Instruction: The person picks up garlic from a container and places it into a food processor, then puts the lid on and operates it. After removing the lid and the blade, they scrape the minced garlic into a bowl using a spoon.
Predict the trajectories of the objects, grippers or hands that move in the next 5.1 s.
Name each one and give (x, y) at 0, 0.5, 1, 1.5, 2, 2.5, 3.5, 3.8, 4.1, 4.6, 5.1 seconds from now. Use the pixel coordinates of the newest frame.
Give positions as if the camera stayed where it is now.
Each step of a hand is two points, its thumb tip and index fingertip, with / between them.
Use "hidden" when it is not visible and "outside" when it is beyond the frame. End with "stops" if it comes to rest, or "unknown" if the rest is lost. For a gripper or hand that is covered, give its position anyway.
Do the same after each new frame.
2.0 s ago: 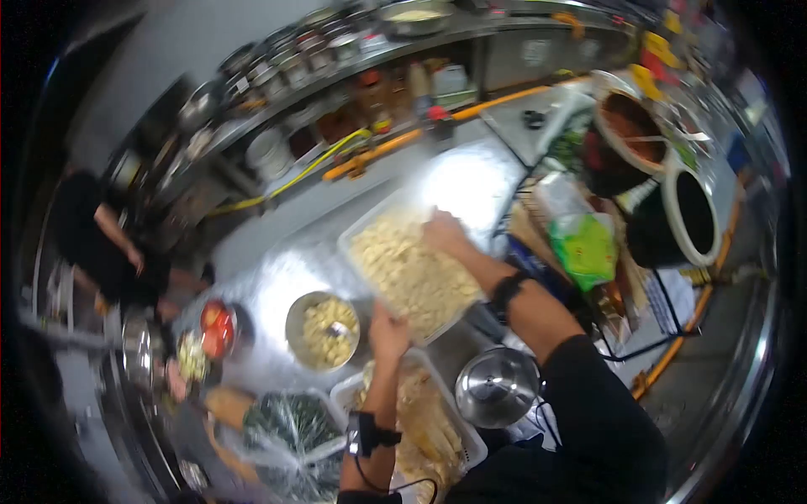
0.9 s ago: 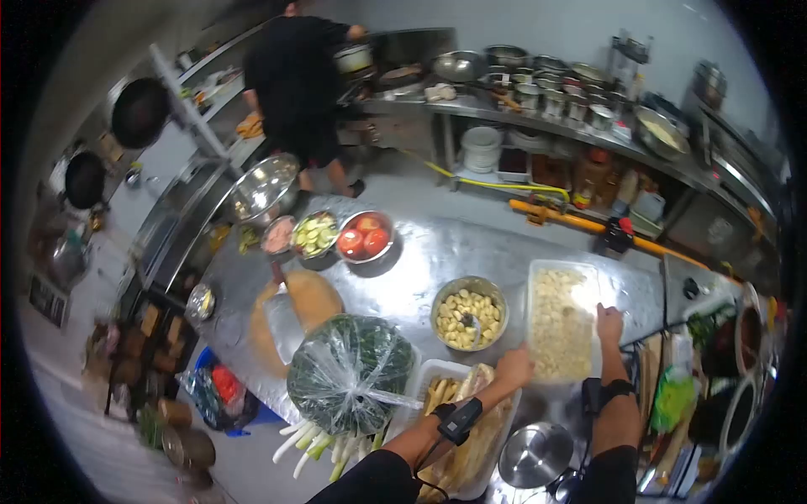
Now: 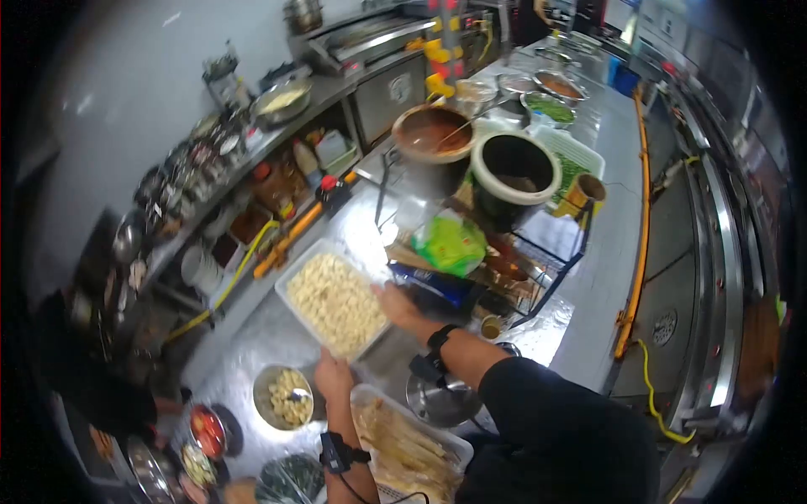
steel food processor bowl: (285, 397) (285, 397) (285, 397) (285, 397) (285, 397) (285, 397) (285, 397) (285, 397) (285, 397) (289, 388) (284, 380)
left hand: (343, 362)/(327, 349) (359, 468)/(344, 455) outside outside outside outside outside outside outside outside outside
right hand: (375, 288)/(388, 290) (335, 343)/(323, 312) (431, 456)/(423, 450) (490, 489)/(485, 486) (501, 466)/(497, 464) (490, 465)/(486, 464) outside outside outside (306, 374)/(312, 357) (311, 364)/(317, 360)

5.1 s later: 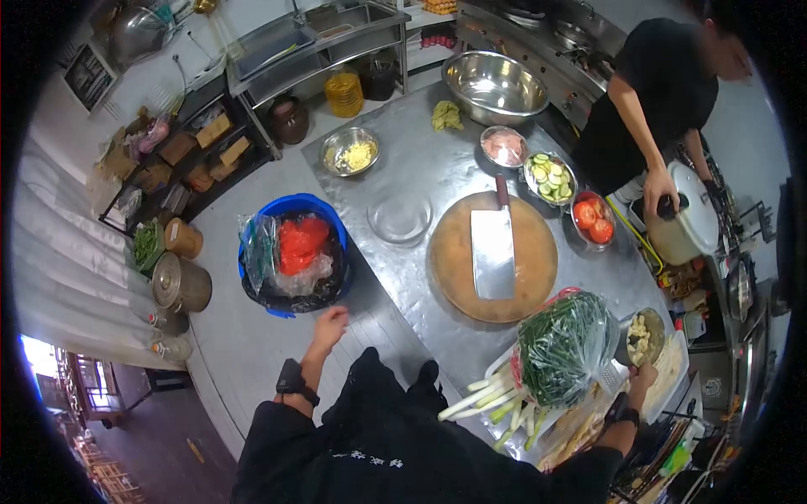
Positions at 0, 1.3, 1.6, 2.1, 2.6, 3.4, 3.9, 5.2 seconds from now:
steel food processor bowl: (642, 338) (381, 232) (389, 229) (389, 222) (389, 222) (388, 230) (359, 316) outside
clear round food processor lid: (400, 213) (300, 202) (351, 189) (388, 217) (391, 219) (390, 229) (361, 315) outside
left hand: (344, 316)/(345, 312) (284, 220)/(290, 206) (332, 228)/(336, 195) (361, 257)/(378, 238) (372, 233)/(376, 208) (369, 213)/(371, 201) (339, 287)/(349, 277) outside
right hand: (641, 359)/(641, 363) (420, 256)/(424, 261) (426, 254)/(431, 262) (428, 303)/(432, 304) (419, 255)/(426, 257) (403, 234)/(422, 243) (368, 322)/(397, 331) outside

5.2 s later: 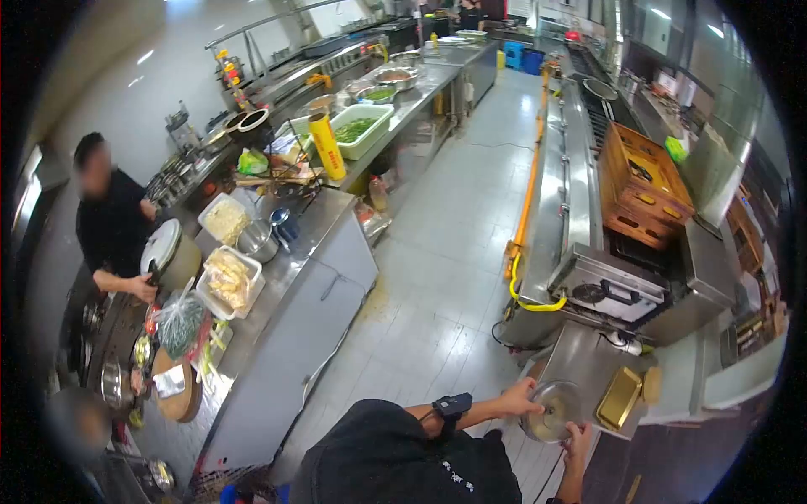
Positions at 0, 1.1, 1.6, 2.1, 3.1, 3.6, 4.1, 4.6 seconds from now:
steel food processor bowl: (551, 412) hidden hidden hidden (586, 378) stops
clear round food processor lid: (551, 411) hidden hidden hidden (589, 376) stops
dark blue food processor motor with cord: (284, 224) (284, 224) (284, 224) (277, 218) (507, 338) (615, 373) (611, 362) (613, 376)
left hand: (541, 409)/(534, 389) (410, 387)/(404, 377) (318, 382)/(312, 381) (304, 316)/(299, 316) (374, 355)/(374, 359) (438, 393)/(436, 397) (484, 401)/(476, 406) (569, 408)/(559, 392)
right hand: (570, 423)/(576, 422) (454, 343)/(459, 342) (305, 272)/(298, 258) (284, 226)/(265, 214) (486, 352)/(524, 329) (612, 387)/(638, 360) (616, 378)/(617, 339) (628, 383)/(614, 366)

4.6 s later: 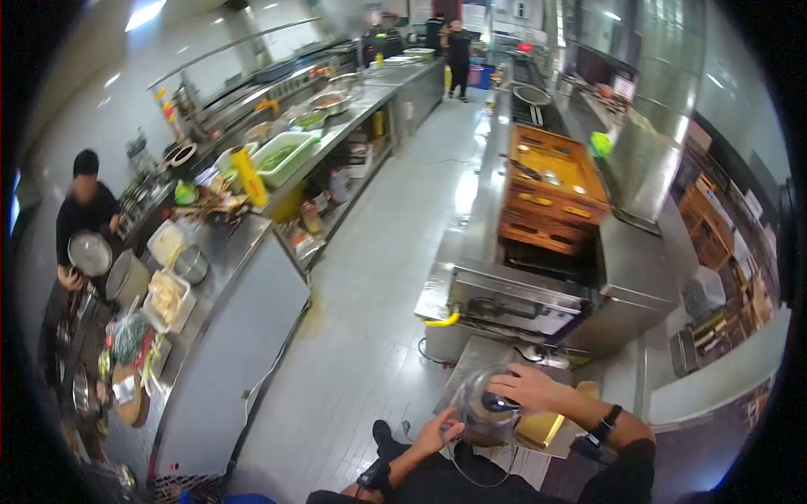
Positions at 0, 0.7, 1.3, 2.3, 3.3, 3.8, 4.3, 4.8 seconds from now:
dark blue food processor motor with cord: (501, 398) (502, 395) (494, 395) (496, 395) (499, 378) stops
left hand: (461, 428)/(453, 411) (471, 432)/(464, 442) (416, 409)/(421, 414) (470, 401)/(463, 393) (471, 396)/(465, 393) (475, 400)/(464, 392) (472, 396)/(468, 387) (479, 400)/(467, 393)
right hand: (517, 407)/(492, 389) (521, 398)/(494, 385) (509, 410)/(484, 383) (501, 410)/(497, 379) (488, 404)/(491, 366) (500, 404)/(494, 376) (498, 405)/(500, 370) (495, 400)/(510, 366)

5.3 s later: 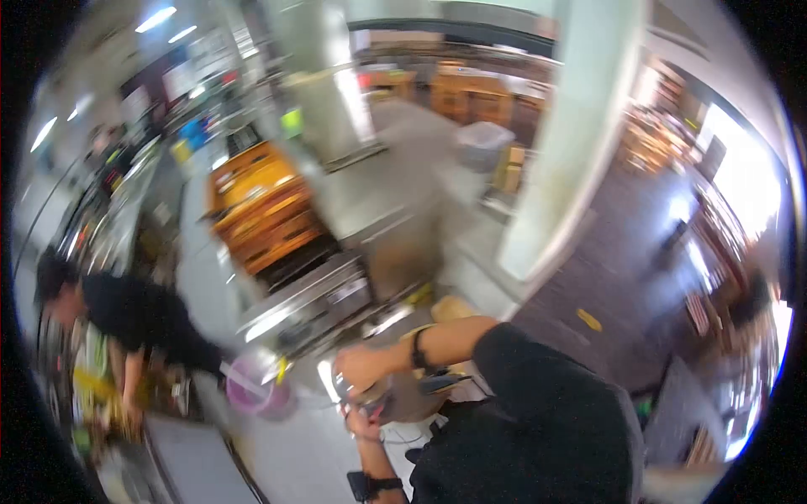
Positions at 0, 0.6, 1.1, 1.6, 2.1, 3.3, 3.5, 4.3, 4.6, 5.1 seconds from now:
left hand: (350, 397)/(348, 393) (345, 401)/(341, 399) (346, 396)/(343, 396) (345, 397)/(347, 397) (351, 396)/(348, 397) (364, 433)/(353, 430) (358, 394)/(353, 384) (442, 341)/(440, 324) (362, 362)/(353, 351) (360, 365)/(347, 355)
right hand: (356, 394)/(344, 376) (372, 384)/(347, 384) (376, 388)/(351, 377) (360, 394)/(345, 362) (368, 384)/(338, 364) (359, 372)/(322, 360) (331, 339)/(320, 333) (402, 290)/(402, 295) (384, 302)/(387, 302) (386, 311)/(385, 309)

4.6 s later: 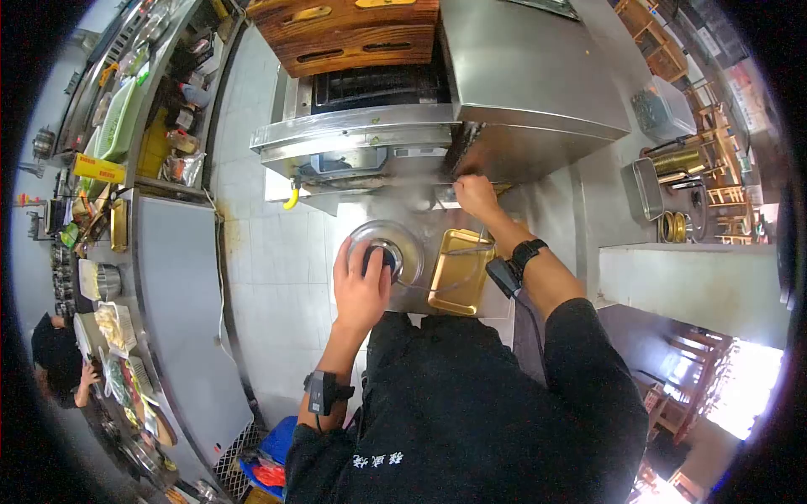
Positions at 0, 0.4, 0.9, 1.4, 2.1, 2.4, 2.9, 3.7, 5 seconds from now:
steel food processor bowl: (386, 253) (386, 253) (386, 253) (386, 253) (386, 253) (386, 253) (375, 263) (375, 269) (384, 259)
clear round food processor lid: (385, 255) (385, 255) (385, 255) (385, 255) (385, 255) (385, 255) (372, 264) (372, 271) (383, 260)
dark blue food processor motor with cord: (377, 261) (377, 265) (377, 263) (378, 263) (379, 266) (379, 264) (371, 264) (367, 277) (378, 269)
left hand: (386, 270)/(383, 252) (382, 268)/(374, 247) (382, 267)/(374, 247) (389, 274)/(371, 246) (398, 286)/(349, 245) (396, 288)/(351, 247) (386, 296)/(337, 256) (372, 310)/(329, 269) (379, 303)/(341, 254)
right hand: (456, 186)/(458, 187) (450, 195)/(450, 191) (448, 193)/(446, 191) (441, 195)/(436, 190) (442, 216)/(442, 213) (440, 219)/(440, 216) (372, 292)/(350, 248) (380, 293)/(337, 276) (377, 290)/(352, 247)

